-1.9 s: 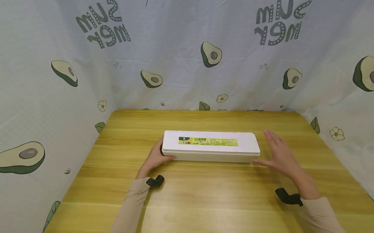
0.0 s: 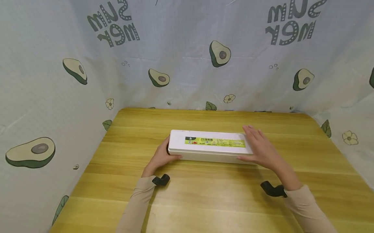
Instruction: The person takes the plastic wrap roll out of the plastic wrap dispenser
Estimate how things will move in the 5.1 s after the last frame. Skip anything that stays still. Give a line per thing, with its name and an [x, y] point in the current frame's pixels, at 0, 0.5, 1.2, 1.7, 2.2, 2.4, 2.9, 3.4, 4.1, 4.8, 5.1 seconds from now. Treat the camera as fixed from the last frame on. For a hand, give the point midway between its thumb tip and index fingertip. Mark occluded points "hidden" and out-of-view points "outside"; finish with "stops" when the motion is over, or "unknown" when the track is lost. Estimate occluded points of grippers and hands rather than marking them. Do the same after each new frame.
right hand: [247, 142] [242, 143] [236, 142] unknown

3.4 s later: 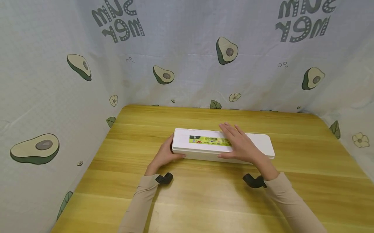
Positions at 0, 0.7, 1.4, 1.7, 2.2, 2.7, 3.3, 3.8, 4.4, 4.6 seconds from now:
white dispenser lid with green label: [223, 141] [223, 141] [223, 141] [223, 142] [223, 142] [226, 137] [230, 138] [236, 139] [243, 141] [246, 141]
right hand: [226, 141] [221, 143] [217, 145] [217, 145] [217, 143] [220, 139] [223, 140] [229, 141] [236, 141] [238, 142]

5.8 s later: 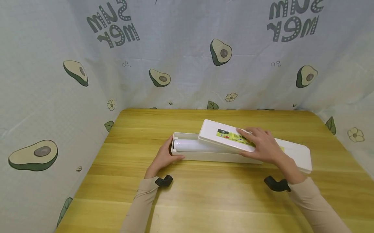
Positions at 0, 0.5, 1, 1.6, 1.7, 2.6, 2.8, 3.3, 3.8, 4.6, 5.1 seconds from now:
white dispenser lid with green label: [255, 142] [260, 143] [264, 144] [272, 145] [272, 146] [286, 148] [291, 149] [296, 150] [301, 151] [308, 151] [314, 151]
right hand: [245, 142] [250, 143] [254, 144] [261, 143] [262, 143] [276, 143] [280, 144] [284, 145] [289, 145] [296, 143] [301, 142]

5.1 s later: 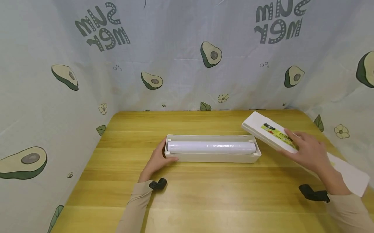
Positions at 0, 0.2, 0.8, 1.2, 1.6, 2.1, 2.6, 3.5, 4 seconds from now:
white dispenser lid with green label: [302, 148] [304, 149] [310, 149] [314, 150] [321, 150] [325, 151] [328, 152] [332, 155] [335, 157]
right hand: [290, 140] [291, 140] [297, 140] [304, 139] [311, 139] [315, 139] [319, 139] [327, 141] [330, 144]

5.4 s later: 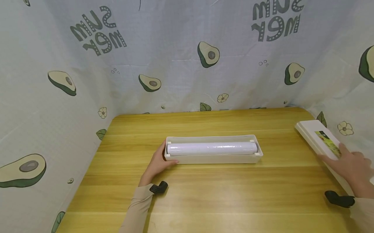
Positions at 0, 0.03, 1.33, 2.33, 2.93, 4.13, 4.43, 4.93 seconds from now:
right hand: [343, 148] [343, 148] [348, 155] [357, 150] [350, 147] [334, 143] [331, 142] [326, 142]

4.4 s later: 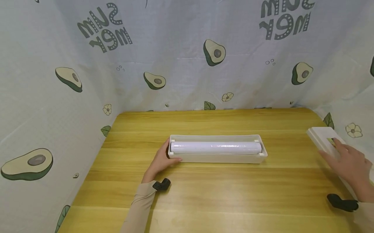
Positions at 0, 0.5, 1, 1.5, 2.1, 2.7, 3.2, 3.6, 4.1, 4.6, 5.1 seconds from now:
right hand: [339, 144] [333, 144] [328, 142] [323, 141] [318, 138] [312, 137] [308, 138] [305, 138] [299, 137] [296, 137] [293, 136]

